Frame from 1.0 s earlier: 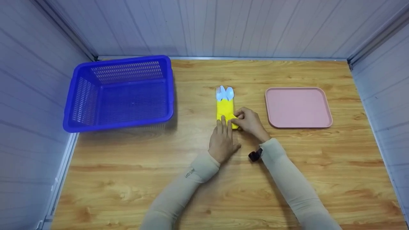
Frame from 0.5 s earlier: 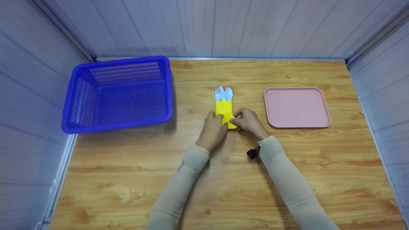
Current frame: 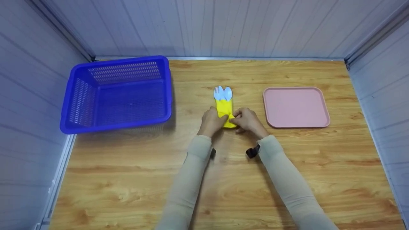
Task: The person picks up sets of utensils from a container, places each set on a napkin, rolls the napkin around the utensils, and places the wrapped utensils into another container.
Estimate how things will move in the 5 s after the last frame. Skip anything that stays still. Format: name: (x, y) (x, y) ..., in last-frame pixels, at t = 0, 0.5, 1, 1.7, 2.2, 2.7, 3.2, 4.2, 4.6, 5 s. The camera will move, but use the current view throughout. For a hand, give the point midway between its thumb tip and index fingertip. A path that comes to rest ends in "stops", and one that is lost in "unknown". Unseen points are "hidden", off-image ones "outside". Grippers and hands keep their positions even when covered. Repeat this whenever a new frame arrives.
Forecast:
left hand: (220, 113) (222, 114) (222, 114) (220, 114) (221, 119) (221, 120) (221, 116) (227, 118) stops
right hand: (229, 118) (230, 118) (230, 118) (229, 120) (231, 125) (232, 125) (233, 118) (235, 124) stops

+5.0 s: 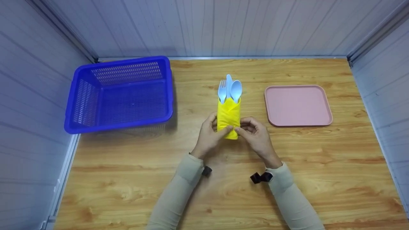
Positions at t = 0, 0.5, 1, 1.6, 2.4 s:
blue utensils wrapped in yellow napkin: (229, 109) (193, 85) (149, 83) (157, 97) (158, 98)
left hand: (227, 118) (193, 99) (148, 90) (153, 106) (149, 105)
right hand: (235, 124) (237, 122) (235, 123) (232, 127) (228, 131)

